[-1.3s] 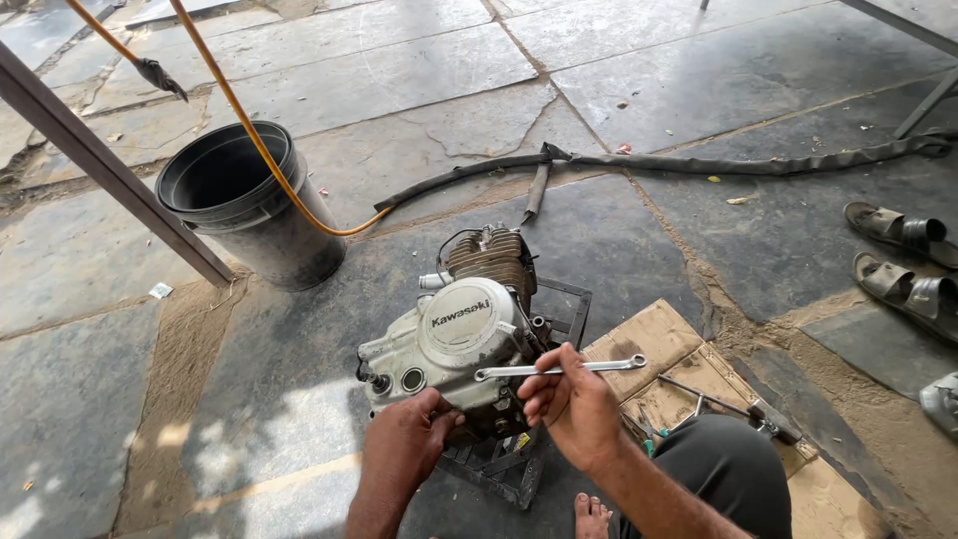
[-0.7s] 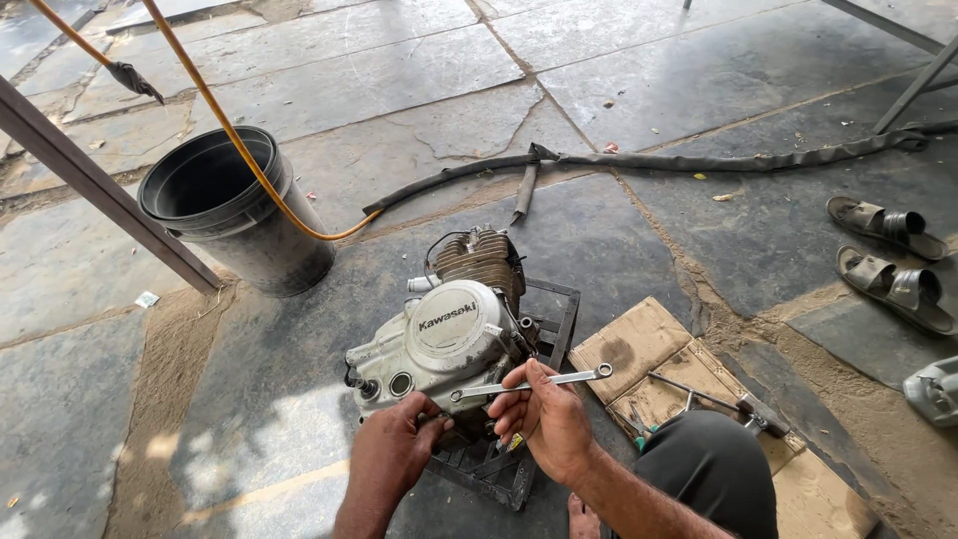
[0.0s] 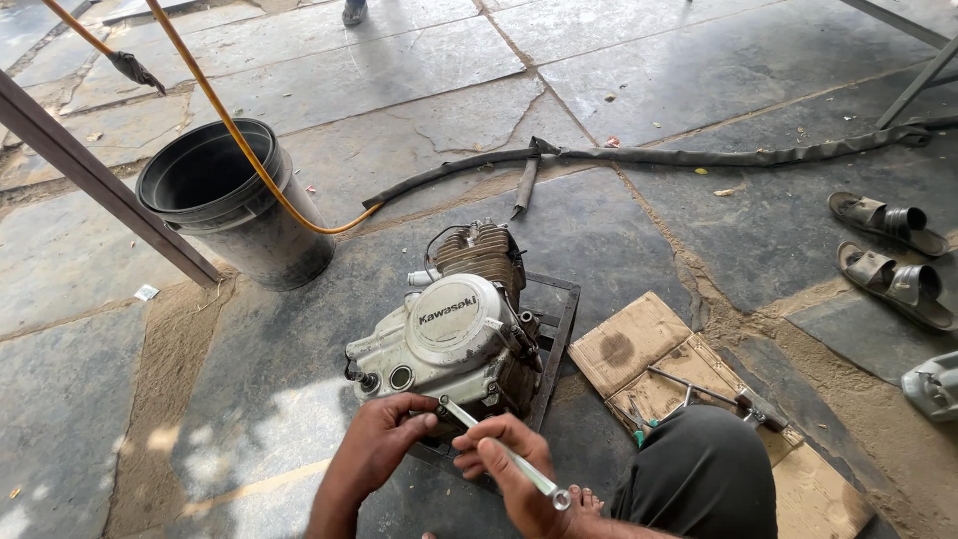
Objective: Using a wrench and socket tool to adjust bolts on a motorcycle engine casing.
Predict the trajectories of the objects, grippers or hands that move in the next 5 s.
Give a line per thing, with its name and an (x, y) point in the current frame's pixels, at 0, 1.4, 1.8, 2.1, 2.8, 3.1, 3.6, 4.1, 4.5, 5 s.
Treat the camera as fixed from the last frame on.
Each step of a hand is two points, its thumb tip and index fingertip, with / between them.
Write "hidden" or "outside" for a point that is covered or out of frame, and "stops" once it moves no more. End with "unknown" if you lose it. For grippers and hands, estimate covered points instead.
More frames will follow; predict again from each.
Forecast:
silver double-ended ring wrench: (503, 451) (449, 498) (502, 365) (546, 339) (467, 482) (450, 494) (444, 494) (531, 346) (531, 360) (525, 395)
left hand: (431, 417)/(436, 408) (430, 405)/(427, 408) (427, 404)/(425, 407) (429, 420)/(431, 400) (426, 400)/(424, 410) (432, 400)/(428, 408) (433, 396)/(421, 405) (422, 401)/(425, 396) (441, 413)/(434, 402) (440, 415)/(425, 410)
right hand: (487, 438)/(472, 438) (418, 528)/(428, 465) (509, 335)/(492, 361) (567, 311)/(541, 334) (453, 506)/(455, 474) (434, 537)/(438, 487) (422, 529)/(414, 484) (554, 323)/(515, 340) (553, 335)/(514, 354) (517, 390)/(500, 390)

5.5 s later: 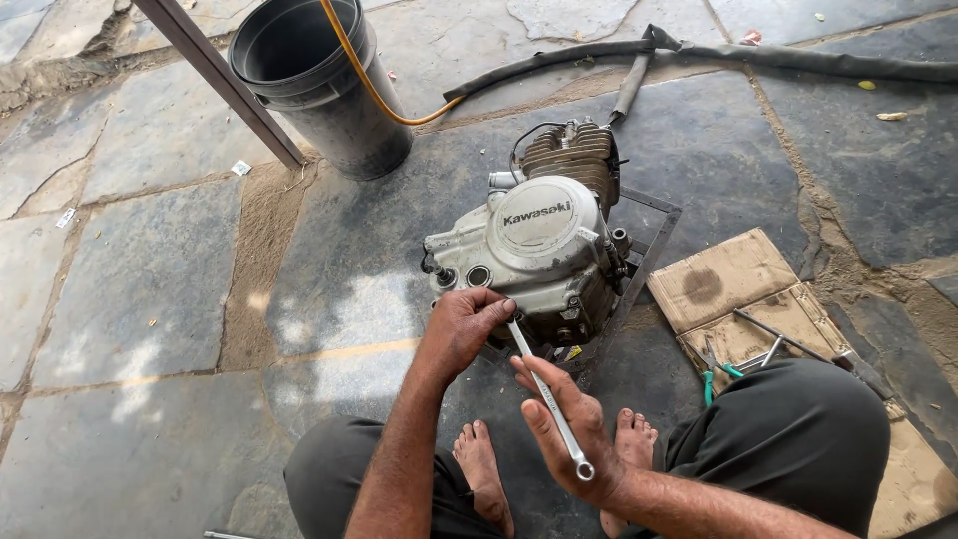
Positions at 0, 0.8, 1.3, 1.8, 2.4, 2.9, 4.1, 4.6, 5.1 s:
silver double-ended ring wrench: (545, 391) (606, 308) (576, 350) (521, 401) (602, 289) (549, 390) (645, 282) (709, 256) (680, 266)
left hand: (509, 301)/(511, 310) (513, 307)/(508, 312) (502, 295)/(500, 307) (511, 309)/(506, 315) (512, 302)/(506, 313) (509, 305)/(505, 317) (522, 325)/(515, 308) (522, 321)/(510, 308) (526, 327)/(509, 311)
right hand: (528, 405)/(526, 359) (602, 287)/(583, 295) (568, 351)/(552, 344) (494, 440)/(503, 382) (607, 266)/(575, 287) (528, 394)/(522, 363) (634, 257)/(589, 282) (720, 223)/(668, 239) (667, 243)/(623, 250)

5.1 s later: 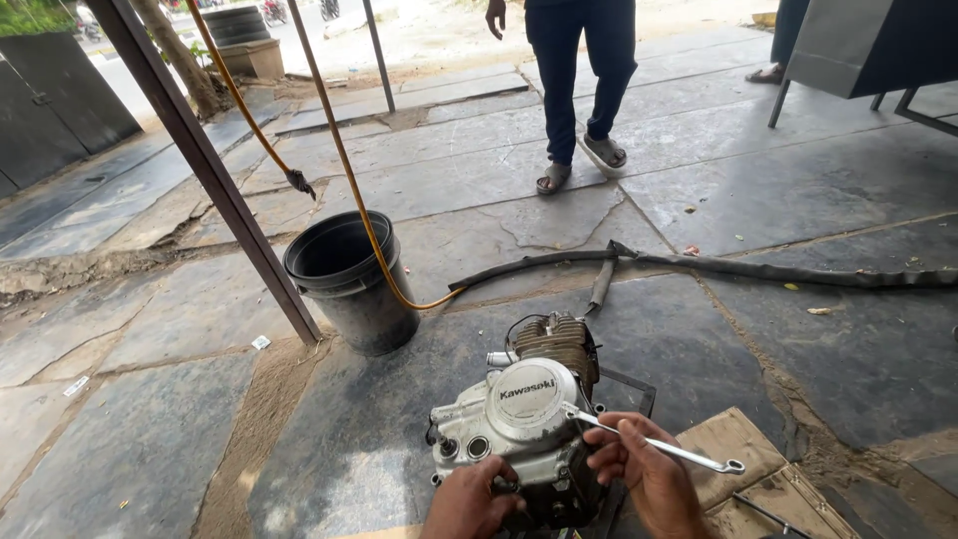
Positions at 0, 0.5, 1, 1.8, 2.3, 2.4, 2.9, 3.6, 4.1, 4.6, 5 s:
silver double-ended ring wrench: (653, 440) (673, 432) (652, 441) (678, 422) (670, 428) (667, 427) (671, 429) (661, 428) (659, 430) (675, 496) (642, 513)
left hand: (522, 502)/(505, 485) (526, 493)/(506, 485) (529, 500)/(506, 485) (535, 510)/(512, 490) (523, 503)/(511, 491) (522, 500)/(509, 498) (519, 496)/(506, 481) (524, 489)/(508, 484) stops
right hand: (638, 419)/(603, 424) (668, 413)/(617, 401) (623, 419)/(596, 427) (666, 394)/(633, 411) (658, 398)/(624, 417) (655, 400)/(621, 420) (659, 400)/(626, 420) (650, 400)/(619, 421) (648, 403)/(617, 425) (650, 469)/(621, 488) (622, 483)/(592, 487)

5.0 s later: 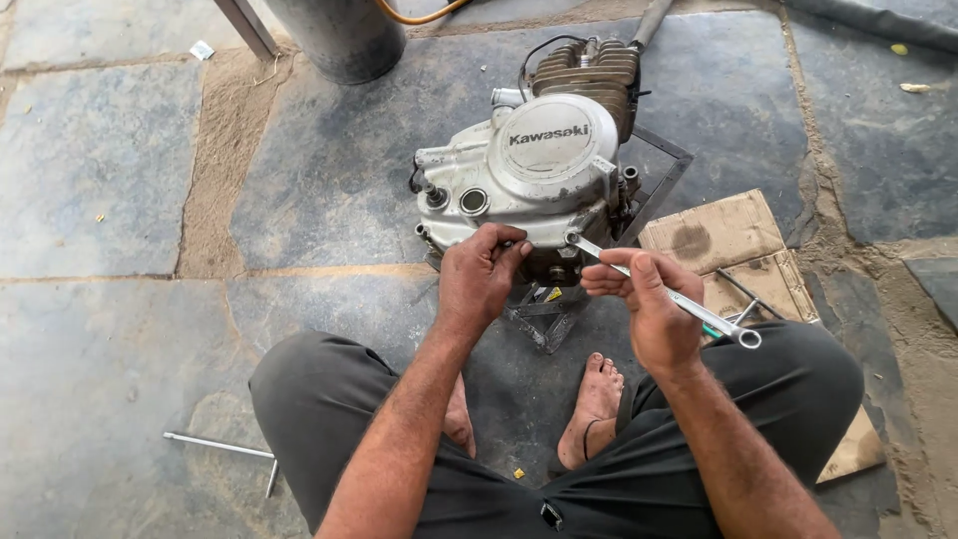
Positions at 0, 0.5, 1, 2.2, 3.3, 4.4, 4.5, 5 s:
silver double-ended ring wrench: (660, 289) (673, 273) (739, 241) (661, 186) (633, 308) (600, 337) (589, 337) (608, 336)
left hand: (529, 247)/(518, 238) (516, 229)/(500, 239) (499, 215)/(502, 218) (579, 232)/(560, 236) (555, 224)/(553, 242) (587, 226)/(579, 227) (590, 224)/(579, 225) (589, 233)/(582, 233)
right hand: (648, 257)/(607, 257) (659, 231)/(624, 247) (756, 191)/(694, 207) (643, 157)/(623, 192) (637, 274)/(585, 261) (578, 310)/(584, 273) (564, 316)/(578, 272) (592, 313)/(592, 272)

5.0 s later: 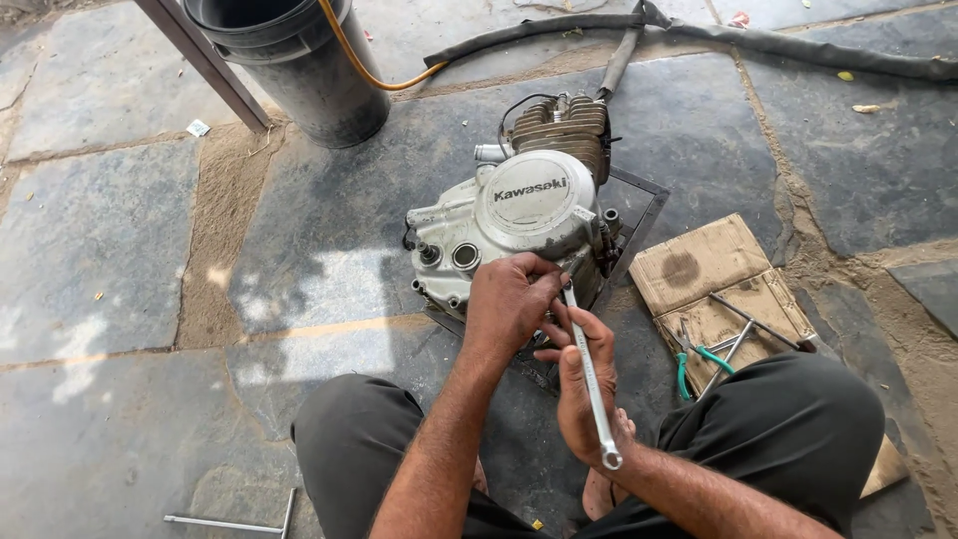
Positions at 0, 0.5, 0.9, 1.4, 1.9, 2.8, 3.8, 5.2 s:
silver double-ended ring wrench: (590, 373) (642, 227) (670, 238) (621, 290) (682, 245) (645, 352) (565, 384) (656, 240)
right hand: (572, 352)/(569, 312) (635, 219)/(609, 236) (658, 230)/(633, 269) (594, 315)/(610, 347) (649, 249)/(629, 278) (603, 323)/(597, 316) (523, 363)/(548, 315) (630, 218)/(610, 237)

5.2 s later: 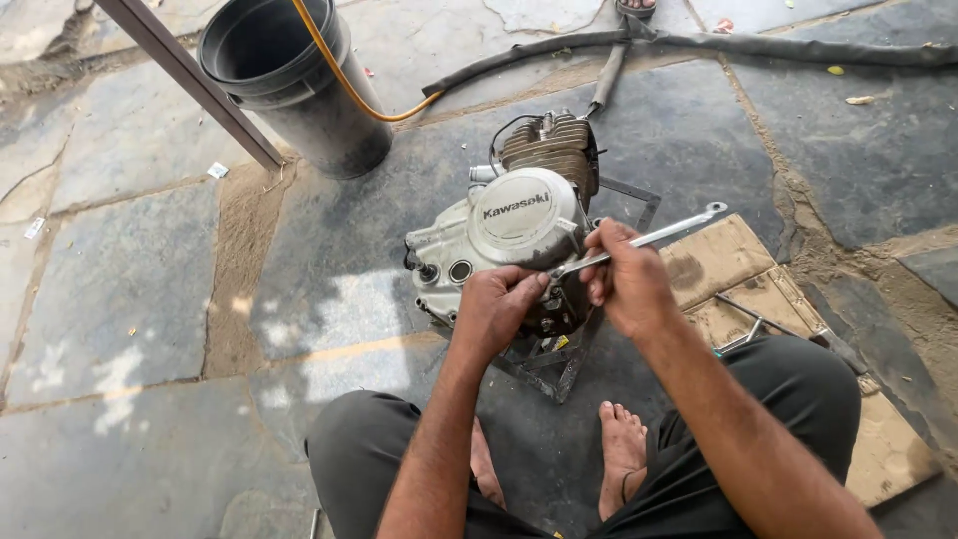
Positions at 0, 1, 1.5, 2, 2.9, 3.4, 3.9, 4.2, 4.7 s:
silver double-ended ring wrench: (638, 241) (649, 292) (659, 316) (565, 375) (591, 368) (587, 366) (633, 243) (622, 338) (640, 308)
right hand: (611, 221)/(593, 242) (613, 262)/(579, 273) (618, 283)/(591, 284) (536, 340)/(548, 295) (560, 339)/(558, 297) (560, 331)/(560, 298) (609, 228)/(592, 257) (586, 301)/(559, 306) (614, 275)/(587, 275)

